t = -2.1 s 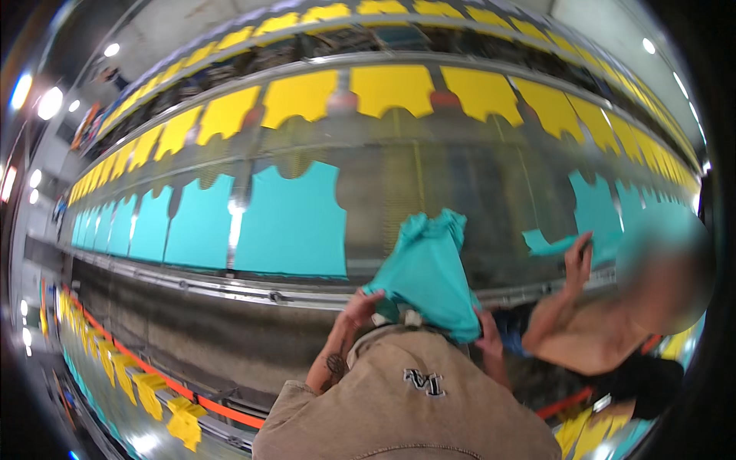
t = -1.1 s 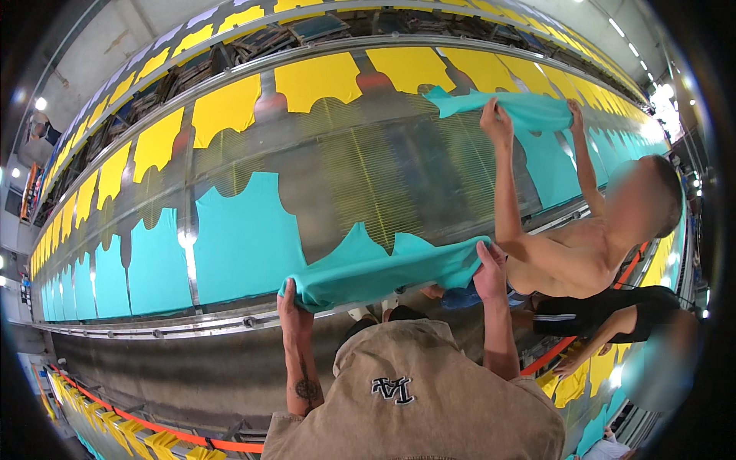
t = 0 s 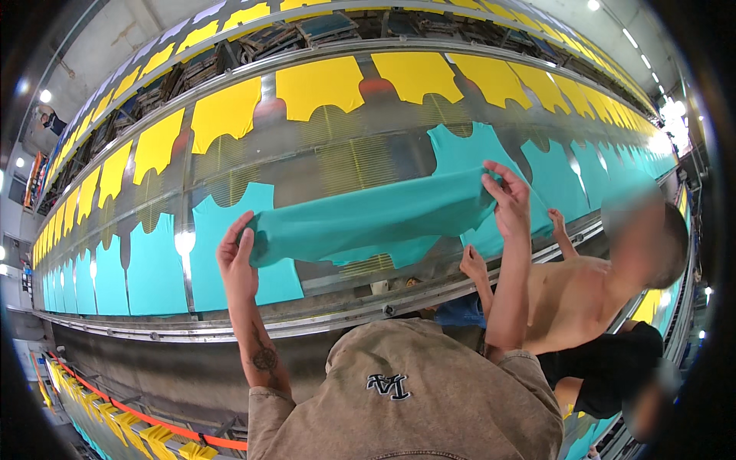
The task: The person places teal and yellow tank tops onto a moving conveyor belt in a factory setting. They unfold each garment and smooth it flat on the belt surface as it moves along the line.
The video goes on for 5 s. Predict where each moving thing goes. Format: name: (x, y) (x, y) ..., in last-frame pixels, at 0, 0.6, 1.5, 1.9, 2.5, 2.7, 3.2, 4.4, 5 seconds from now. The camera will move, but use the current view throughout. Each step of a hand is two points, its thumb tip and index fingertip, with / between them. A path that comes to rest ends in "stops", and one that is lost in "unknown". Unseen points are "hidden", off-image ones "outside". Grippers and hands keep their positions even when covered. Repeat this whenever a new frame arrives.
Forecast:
teal tank top: (370, 223) (363, 133) (368, 203) (368, 207) (371, 215) (371, 218) (373, 224) (375, 230) (374, 231)
left hand: (250, 229)/(250, 213) (265, 135)/(260, 124) (306, 246)/(298, 228) (314, 264)/(304, 249) (316, 276)/(306, 259) (318, 279)/(308, 263) (321, 285)/(311, 267) (324, 294)/(314, 278) (324, 298)/(315, 282)
right hand: (484, 179)/(486, 163) (443, 99)/(443, 89) (443, 218)/(444, 203) (444, 237)/(446, 223) (446, 245)/(448, 230) (447, 248)/(449, 234) (449, 254)/(451, 240) (449, 262)/(452, 248) (449, 265)/(452, 251)

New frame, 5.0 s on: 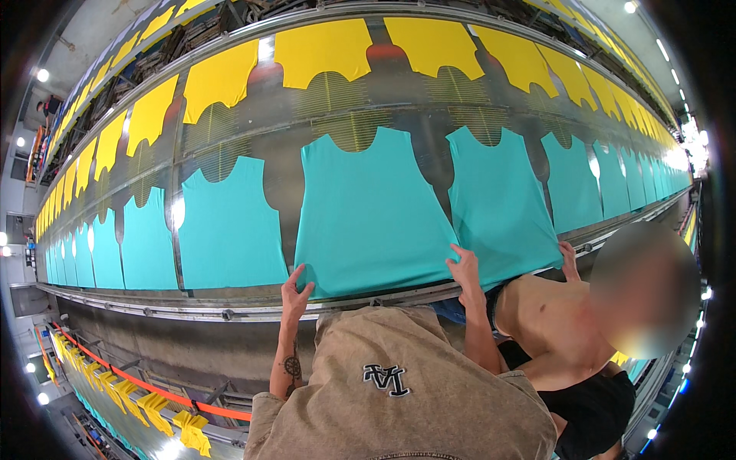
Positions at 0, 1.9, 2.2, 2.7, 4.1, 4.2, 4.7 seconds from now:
left hand: (312, 283)/(304, 265) (303, 284)/(306, 282) (304, 281)/(302, 278) (307, 282)/(304, 283) (300, 223)/(292, 217) (303, 220)/(295, 215) (302, 222)/(297, 222)
right hand: (448, 260)/(452, 244) (451, 265)/(451, 260) (441, 262)/(444, 259) (438, 262)/(439, 260) (440, 198)/(442, 198) (438, 197)/(441, 196) (433, 201)/(438, 201)

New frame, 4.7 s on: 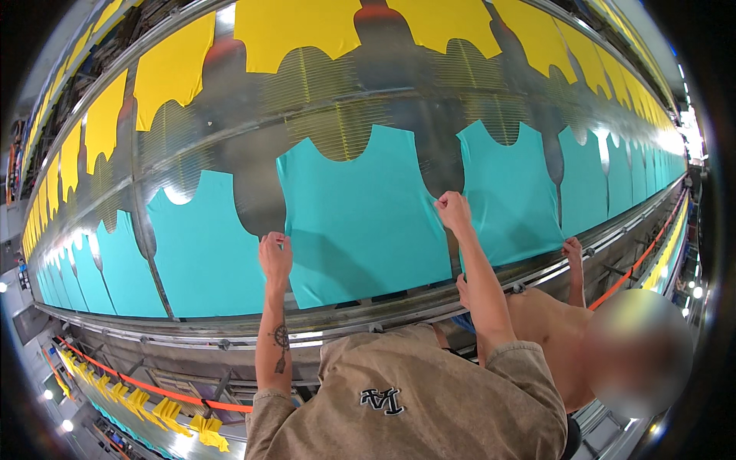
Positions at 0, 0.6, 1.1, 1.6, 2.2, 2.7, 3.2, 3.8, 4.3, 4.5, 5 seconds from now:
left hand: (287, 237)/(281, 238) (284, 236)/(281, 235) (284, 236)/(283, 231) (283, 237)/(281, 231) (282, 237)/(281, 230) (281, 238)/(279, 232) (282, 204)/(265, 189) (285, 167)/(277, 163) (283, 161)/(278, 160) (270, 155)/(265, 154) (306, 295)/(304, 294)
right hand: (435, 202)/(441, 203) (441, 200)/(441, 198) (436, 207)/(438, 201) (436, 208)/(440, 202) (438, 207)/(440, 201) (440, 204)/(440, 199) (444, 202)/(445, 197) (413, 197)/(415, 190) (402, 166)/(403, 157) (373, 211)/(364, 190) (358, 204)/(337, 174)

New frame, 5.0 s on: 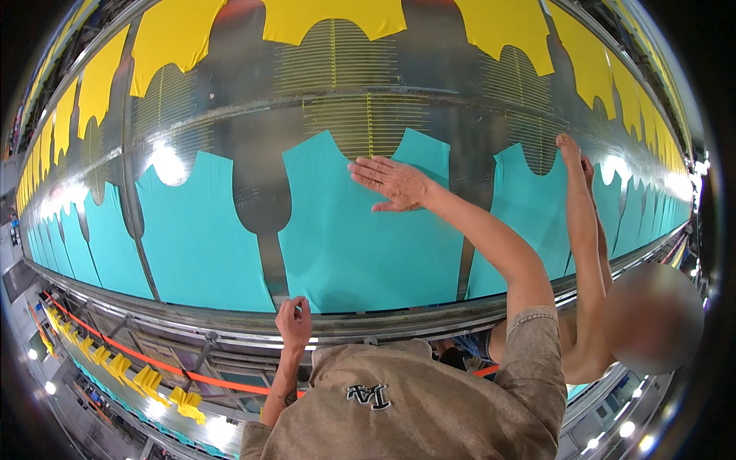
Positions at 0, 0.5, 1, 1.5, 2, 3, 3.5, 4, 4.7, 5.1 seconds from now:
teal tank top: (370, 230) (373, 229) (371, 225) (371, 226) (371, 225) (369, 226) (372, 224) (371, 223) (355, 207) (385, 198)
left hand: (304, 299)/(302, 298) (297, 317)/(283, 309) (298, 313)/(292, 312) (302, 309)/(297, 311) (298, 309)/(294, 309) (297, 307)/(294, 308) (301, 306)/(296, 305) (300, 307)/(296, 306) (307, 298)/(305, 299) (311, 293)/(306, 289)
right hand: (373, 210)/(354, 174) (358, 255)/(340, 216) (317, 246)/(307, 208) (316, 220)/(307, 187) (354, 259)/(338, 238) (370, 236)/(382, 208) (403, 273)/(417, 249) (314, 228)/(310, 196) (408, 219)/(418, 198) (415, 253)/(435, 239)

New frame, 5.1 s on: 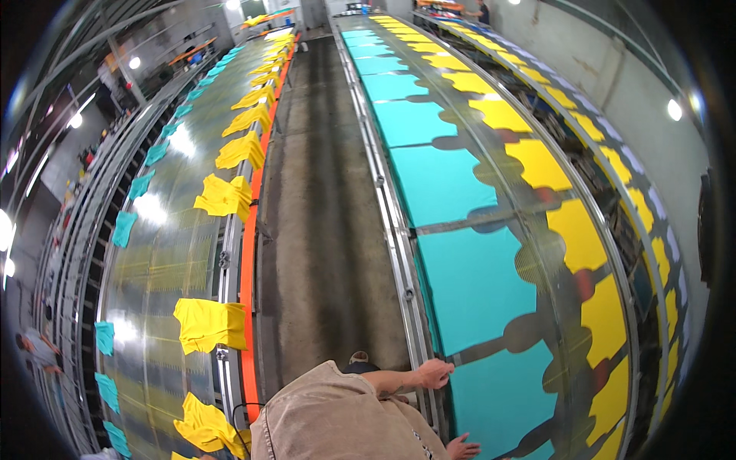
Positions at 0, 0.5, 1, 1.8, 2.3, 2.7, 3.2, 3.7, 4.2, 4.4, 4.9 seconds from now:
left hand: (446, 376)/(449, 371) (370, 317)/(373, 313) (321, 276)/(319, 274) (285, 220)/(283, 226) (292, 127)/(291, 130) (289, 113)/(289, 115) (295, 68)/(295, 69) (304, 55)/(305, 56) (304, 44)/(305, 45) (302, 35)/(302, 36) (298, 37)/(297, 38)
right hand: (463, 436)/(476, 443) (460, 352)/(471, 348) (427, 226)/(429, 237) (356, 113)/(357, 118) (350, 103)/(352, 101) (327, 68)/(326, 67) (344, 101)/(347, 103) (337, 67)/(338, 69) (283, 13)/(280, 13) (288, 8)/(287, 9) (298, 16)/(297, 17)

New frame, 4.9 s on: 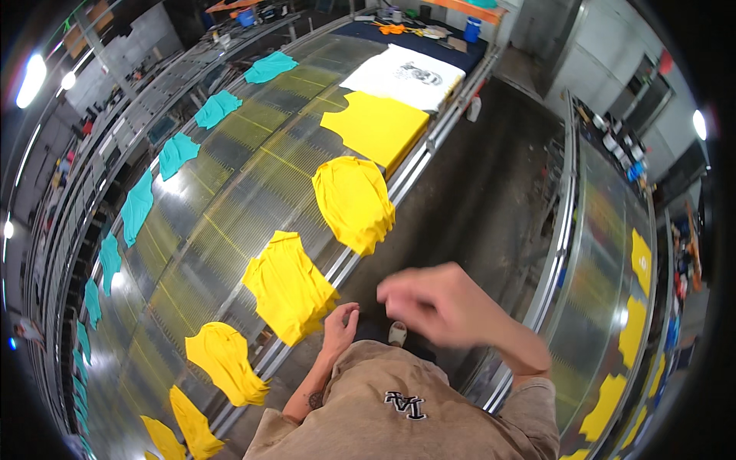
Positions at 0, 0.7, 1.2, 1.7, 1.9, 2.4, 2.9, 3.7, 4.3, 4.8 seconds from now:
yellow tank top: (354, 204) (352, 202) (350, 205) (353, 197) (355, 192) (361, 170) (352, 170) (307, 136) (262, 120) (292, 149)
left hand: (356, 312)/(354, 306) (344, 255)/(337, 262) (342, 267)/(336, 273) (338, 266)/(339, 272) (334, 255)/(338, 255) (332, 227)/(333, 225) (316, 225)/(313, 219) (248, 181)/(242, 181) (211, 155)/(205, 154) (257, 196)/(244, 193)
right hand: (402, 313)/(393, 305) (382, 222)/(393, 223) (386, 229)/(390, 229) (390, 206)/(390, 211) (388, 193)/(382, 206) (402, 144)/(395, 149) (402, 113)/(397, 116) (348, 86)/(337, 85) (297, 74)/(291, 73) (335, 120)/(326, 114)

